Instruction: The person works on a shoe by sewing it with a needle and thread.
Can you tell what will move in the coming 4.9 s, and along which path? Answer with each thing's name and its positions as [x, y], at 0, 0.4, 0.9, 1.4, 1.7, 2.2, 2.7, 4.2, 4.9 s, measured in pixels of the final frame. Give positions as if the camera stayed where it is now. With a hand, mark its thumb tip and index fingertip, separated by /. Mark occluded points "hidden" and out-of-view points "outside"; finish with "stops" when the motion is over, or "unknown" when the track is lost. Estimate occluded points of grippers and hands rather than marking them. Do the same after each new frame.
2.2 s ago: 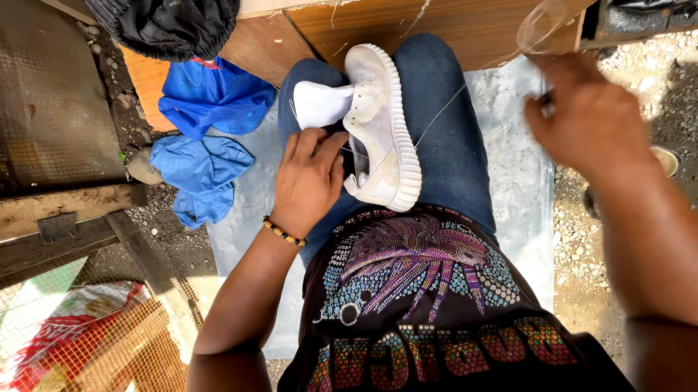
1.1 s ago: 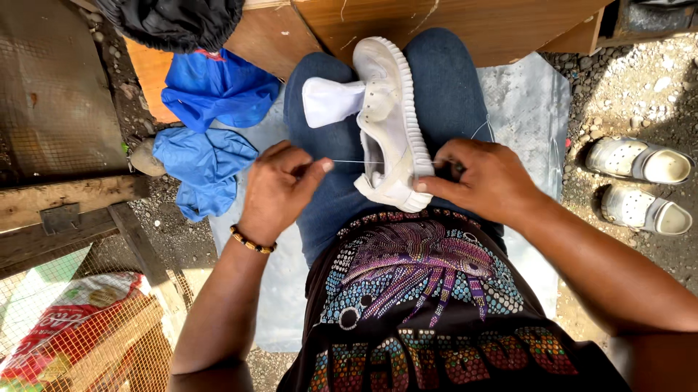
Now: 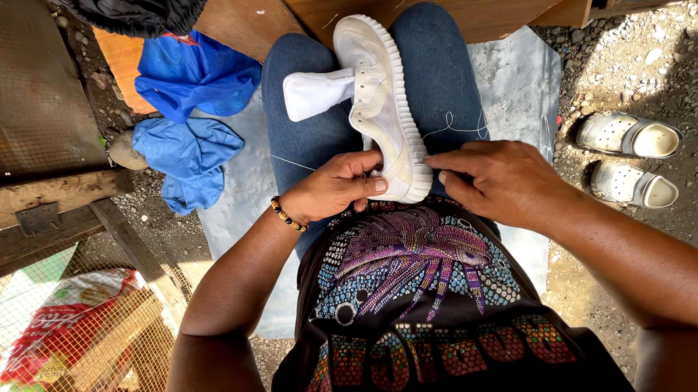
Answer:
white sneaker: [382, 109] [381, 112] [380, 117] [387, 109] [389, 109] [388, 107] [389, 110] [397, 113] [397, 113]
sewing awl with dark handle: [438, 164] [433, 164] [427, 163] [436, 156] [437, 155] [448, 160] [498, 137] [481, 137] [480, 141]
white thread: [442, 130] [442, 130] [442, 130] [350, 161] [387, 161] [439, 133] [460, 149] [456, 135] [560, 22]
left hand: [387, 186]/[399, 174] [388, 192]/[398, 181] [391, 192]/[402, 175] [316, 164]/[318, 161] [378, 157]/[392, 151] [395, 165]/[405, 160] [397, 167]/[404, 149] [362, 145]/[365, 126] [563, 34]/[576, 19]
right hand: [446, 173]/[428, 163] [432, 180]/[435, 173] [430, 181]/[413, 164] [442, 161]/[447, 152] [442, 162]/[437, 142] [432, 173]/[454, 151] [487, 158]/[486, 162] [501, 144]/[486, 145] [458, 157]/[453, 121]

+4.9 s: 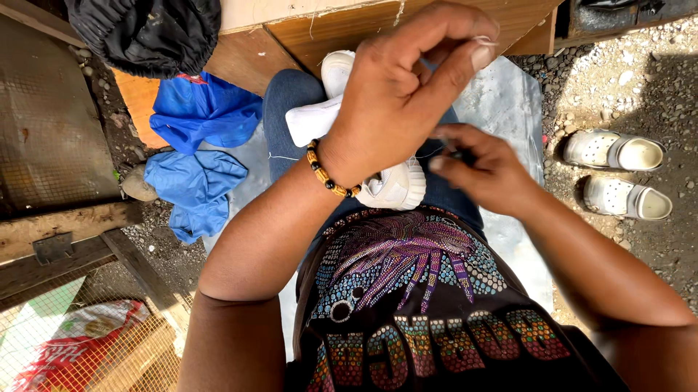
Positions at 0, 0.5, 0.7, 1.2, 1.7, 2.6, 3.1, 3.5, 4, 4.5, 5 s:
sewing awl with dark handle: [453, 150] [542, 86] [444, 138] [447, 166] [440, 164] [437, 178] [439, 169] [440, 162] [428, 164] [430, 168] [448, 167]
white thread: [480, 44] [436, 122] [422, 135] [367, 169] [350, 169] [441, 146] [441, 146] [441, 146] [350, 168] [301, 172] [432, 160]
left hand: [483, 52]/[491, 40] [335, 165]/[341, 157] [343, 179]/[339, 184] [352, 181]/[362, 165] [342, 175]/[328, 160] [384, 198]/[397, 176] [381, 205]/[392, 180] [389, 191]/[397, 169] [320, 171]/[329, 171] [387, 169]/[401, 171] [390, 183]/[406, 176]
right hand: [434, 165]/[428, 134] [515, 95]/[549, 39] [444, 148]/[422, 124] [423, 192]/[429, 154] [435, 177]/[441, 160] [437, 181]/[419, 169] [420, 189]/[421, 181] [438, 171]/[433, 164] [431, 170]/[443, 164] [430, 177]/[432, 162] [431, 184]/[463, 158]

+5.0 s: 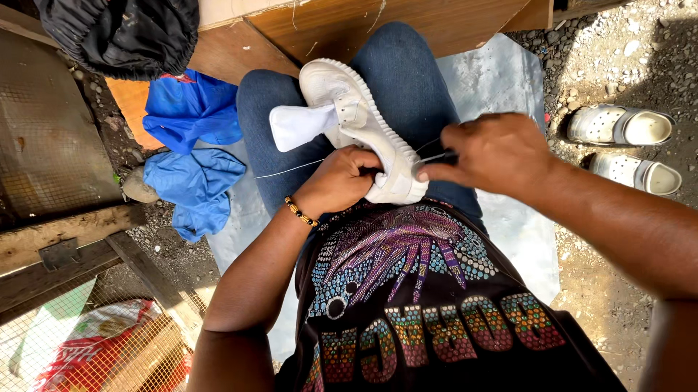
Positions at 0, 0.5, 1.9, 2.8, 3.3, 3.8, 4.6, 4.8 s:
sewing awl with dark handle: [442, 157] [481, 138] [444, 153] [501, 131] [432, 136] [448, 152] [501, 121] [450, 169]
white thread: [425, 150] [440, 136] [336, 154] [495, 16] [427, 100] [372, 165] [440, 132] [442, 140]
left hand: [384, 176]/[400, 168] [389, 166]/[383, 166] [309, 145]/[303, 127] [476, 49]/[460, 70] [331, 163]/[328, 150] [349, 181]/[359, 177] [374, 192]/[379, 159] [394, 187]/[402, 171]
right hand: [425, 175]/[458, 147] [465, 151]/[472, 131] [452, 157]/[436, 143] [487, 144]/[474, 131] [430, 144]/[431, 135] [423, 182]/[434, 141] [500, 127]/[487, 118] [448, 184]/[433, 158]

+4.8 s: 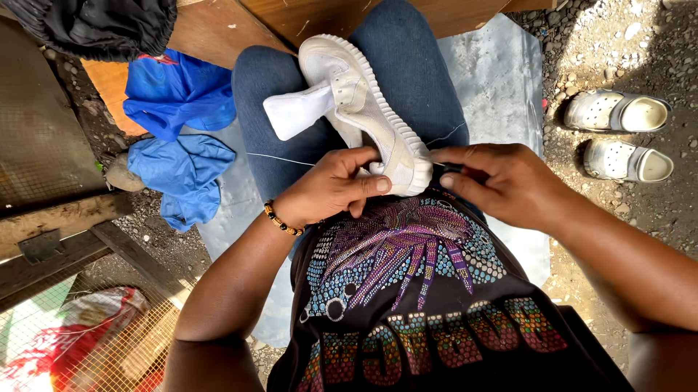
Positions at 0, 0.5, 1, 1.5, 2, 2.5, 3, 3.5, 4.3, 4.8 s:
white sneaker: [369, 114] [367, 117] [360, 117] [352, 117] [367, 127] [368, 125] [369, 125] [370, 125] [371, 120] [372, 119]
sewing awl with dark handle: [449, 167] [447, 169] [445, 161] [442, 155] [440, 148] [443, 149] [445, 149] [447, 151] [434, 159] [447, 159]
white thread: [445, 136] [445, 136] [445, 136] [445, 136] [445, 136] [305, 154] [345, 160] [338, 199] [286, 152] [290, 150]
left hand: [390, 185]/[399, 167] [387, 185]/[394, 178] [382, 196]/[394, 176] [377, 195]/[389, 172] [348, 200]/[335, 170] [266, 143]/[264, 139] [349, 172]/[351, 170] [309, 168]/[316, 160] [377, 163]/[395, 160] [388, 173]/[401, 163]
right hand: [447, 182]/[431, 154] [445, 172]/[422, 158] [433, 181]/[437, 179] [415, 184]/[414, 169] [442, 164]/[435, 151] [439, 164]/[441, 148] [441, 164]/[441, 149] [442, 164]/[447, 148] [441, 162]/[443, 148] [436, 172]/[457, 150]

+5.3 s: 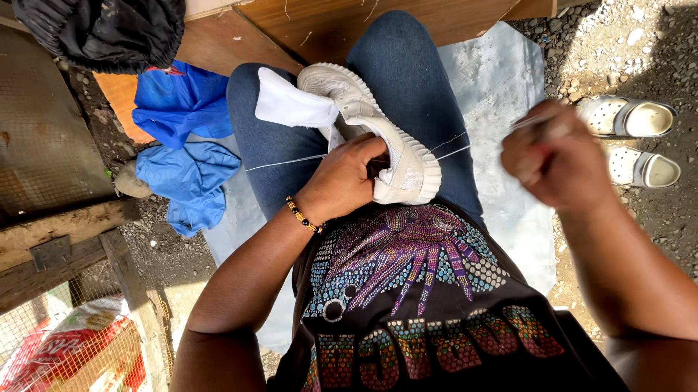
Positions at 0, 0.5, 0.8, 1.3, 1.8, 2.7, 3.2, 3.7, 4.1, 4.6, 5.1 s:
sewing awl with dark handle: [534, 122] [453, 162] [446, 149] [443, 146] [459, 148] [472, 169] [458, 141] [456, 157] [454, 163] [468, 174] [463, 182]
white thread: [453, 151] [305, 136] [301, 140] [347, 150] [352, 152] [427, 116] [419, 91] [370, 162] [362, 150] [287, 159] [287, 159]
left hand: [392, 181]/[390, 164] [230, 120]/[216, 144] [263, 134]/[248, 120] [297, 144]/[288, 125] [329, 152]/[324, 133] [466, 54]/outside [364, 173]/[368, 163] [357, 167]/[364, 162] [334, 143]/[302, 164] [407, 189]/[371, 182] [395, 185]/[401, 181]
right hand: [540, 138]/[541, 163] [431, 181]/[441, 168] [454, 154]/[439, 139] [454, 149]/[436, 137] [451, 154]/[439, 150] [451, 181]/[440, 168] [445, 151]/[443, 150] [428, 185]/[444, 150] [423, 175]/[451, 170] [464, 196]/[449, 158] [461, 189]/[443, 169]

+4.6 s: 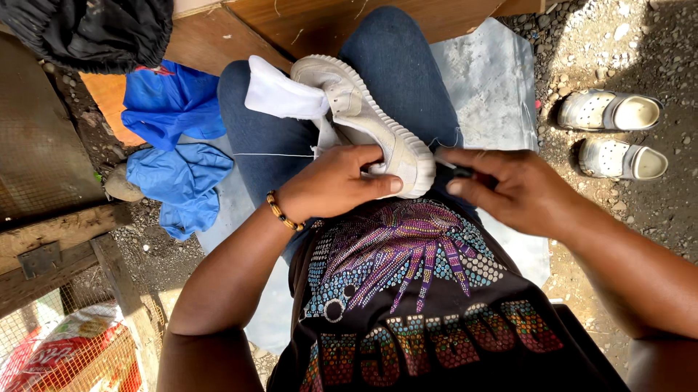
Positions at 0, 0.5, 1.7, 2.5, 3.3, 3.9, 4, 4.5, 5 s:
white sneaker: [363, 123] [362, 126] [355, 110] [360, 88] [333, 107] [323, 92] [328, 103] [323, 108] [326, 114]
sewing awl with dark handle: [458, 170] [454, 177] [434, 131] [439, 68] [472, 70] [435, 81] [438, 78] [439, 105] [433, 92]
white thread: [278, 155] [278, 155] [278, 155] [265, 156] [430, 87] [412, 69] [407, 67] [402, 101] [410, 107]
left hand: [399, 186]/[363, 180] [387, 183]/[393, 179] [396, 151]/[390, 155] [357, 109]/[374, 100] [381, 128]/[393, 113] [361, 116]/[358, 110] [332, 115]/[326, 134] [353, 129]/[361, 112] [368, 143]/[370, 119]
right hand: [455, 191]/[439, 154] [452, 185]/[434, 166] [434, 148]/[434, 129] [437, 84]/[456, 62] [429, 111]/[485, 70] [395, 118]/[425, 83] [400, 117]/[428, 83] [415, 117]/[422, 113] [433, 97]/[419, 86]

